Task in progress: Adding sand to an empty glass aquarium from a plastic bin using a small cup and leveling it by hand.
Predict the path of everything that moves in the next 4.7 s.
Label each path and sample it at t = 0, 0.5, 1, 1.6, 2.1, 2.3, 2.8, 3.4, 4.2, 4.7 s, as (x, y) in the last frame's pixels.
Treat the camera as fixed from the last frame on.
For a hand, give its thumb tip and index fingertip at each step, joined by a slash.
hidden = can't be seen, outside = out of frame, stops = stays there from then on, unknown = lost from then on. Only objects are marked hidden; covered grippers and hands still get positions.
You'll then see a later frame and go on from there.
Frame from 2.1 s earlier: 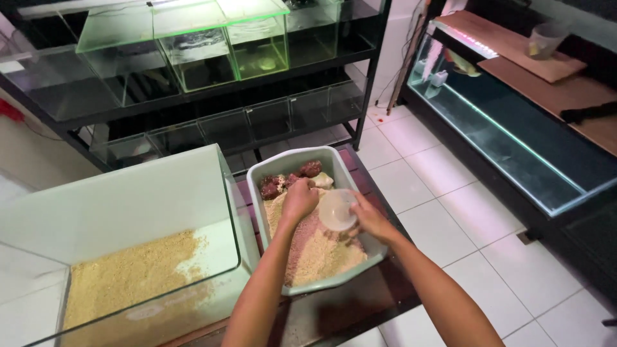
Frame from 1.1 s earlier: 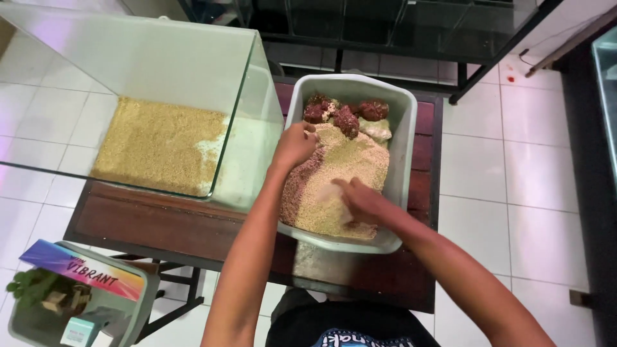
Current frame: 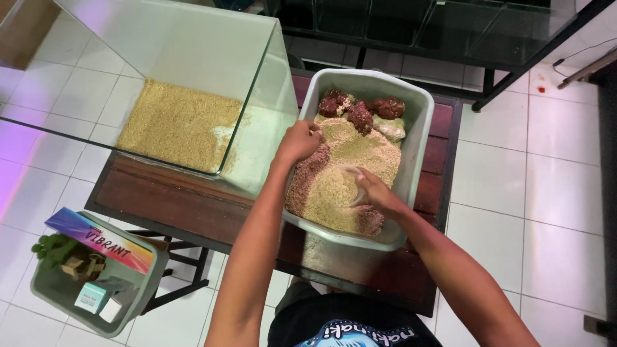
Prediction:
small clear plastic cup: (345, 187) (347, 174) (348, 150) (335, 81) (209, 94) (157, 83) (100, 62) (107, 63) (128, 77) (133, 87)
left hand: (324, 135)/(324, 134) (322, 152)/(323, 158) (327, 138)/(331, 144) (305, 60)/(316, 69) (171, 65)/(193, 79) (119, 56)/(138, 79) (73, 36)/(85, 57) (96, 51)/(109, 57) (137, 65)/(141, 74) (121, 53)/(132, 66)
right hand: (358, 174)/(348, 165) (367, 167)/(360, 156) (369, 140)/(362, 127) (356, 69)/(353, 51) (192, 103)/(229, 59) (142, 97)/(189, 42) (108, 97)/(113, 29) (98, 92)/(120, 36) (126, 102)/(138, 57) (132, 111)/(143, 72)

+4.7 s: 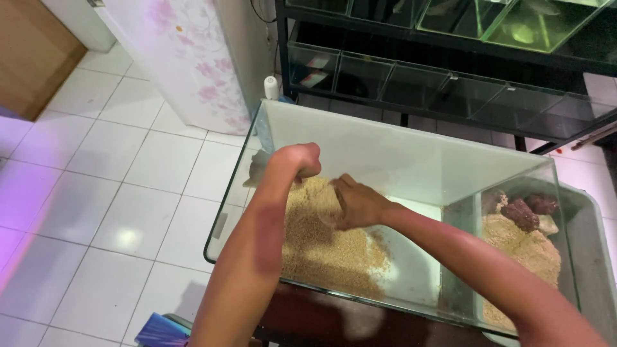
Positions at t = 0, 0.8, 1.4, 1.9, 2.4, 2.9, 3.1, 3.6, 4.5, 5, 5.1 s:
small clear plastic cup: (327, 202) (393, 213) (396, 216) (401, 219) (400, 241) (407, 255) (407, 259) (411, 220) (416, 201) (404, 212) (400, 215)
left hand: (313, 167)/(308, 174) (308, 168)/(304, 176) (313, 172)/(311, 180) (310, 172)/(309, 177) (311, 172)/(308, 179) (307, 173)/(306, 180) (308, 173)/(308, 180) (332, 172)/(329, 180) (364, 187)/(358, 194) (365, 185)/(361, 192) (358, 182)/(355, 188)
right hand: (334, 232)/(330, 184) (402, 239)/(405, 188) (402, 243)/(401, 189) (406, 251)/(409, 196) (411, 272)/(403, 212) (425, 288)/(407, 233) (423, 293)/(402, 234) (420, 252)/(416, 201) (418, 224)/(429, 188) (413, 235)/(411, 186) (409, 238)/(407, 185)

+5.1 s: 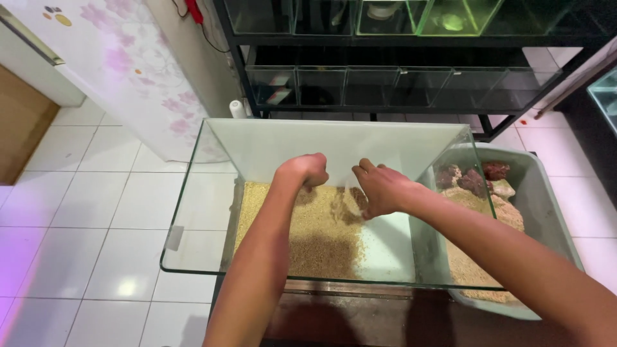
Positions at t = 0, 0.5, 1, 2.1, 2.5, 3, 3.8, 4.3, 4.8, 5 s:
small clear plastic cup: (356, 200) (335, 188) (342, 175) (294, 183) (286, 180) (287, 181) (360, 184) (327, 181) (302, 181) (315, 177)
left hand: (316, 178)/(316, 184) (292, 172)/(294, 167) (326, 175)/(323, 169) (282, 167)/(282, 163) (270, 165)/(272, 166) (266, 169)/(270, 166) (354, 166)/(354, 171) (320, 163)/(316, 167) (293, 167)/(288, 170) (306, 166)/(301, 170)
right hand: (367, 220)/(358, 172) (342, 207)/(329, 159) (363, 200)/(339, 148) (320, 232)/(301, 211) (281, 227)/(281, 215) (332, 275)/(308, 274) (335, 252)/(327, 239) (301, 269)/(286, 252) (312, 218)/(301, 209) (318, 221)/(320, 216)

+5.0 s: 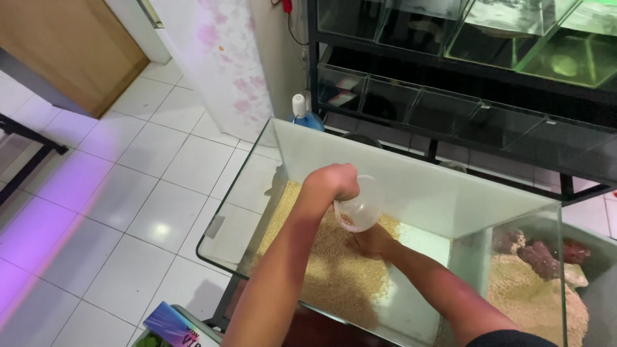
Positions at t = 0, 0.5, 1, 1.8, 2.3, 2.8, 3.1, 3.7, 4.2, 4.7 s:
small clear plastic cup: (359, 204) (324, 202) (347, 208) (359, 212) (391, 201) (594, 302) outside outside outside (564, 338)
left hand: (353, 192)/(346, 193) (318, 185)/(312, 184) (345, 189)/(341, 189) (359, 195)/(351, 190) (392, 182)/(381, 174) (565, 274)/(552, 228) outside outside (605, 338)/(586, 314) (543, 316)/(527, 298)
right hand: (347, 241)/(350, 237) (289, 261)/(280, 238) (355, 250)/(358, 227) (358, 259)/(335, 257) (402, 240)/(390, 234) outside outside outside outside outside/(573, 313)

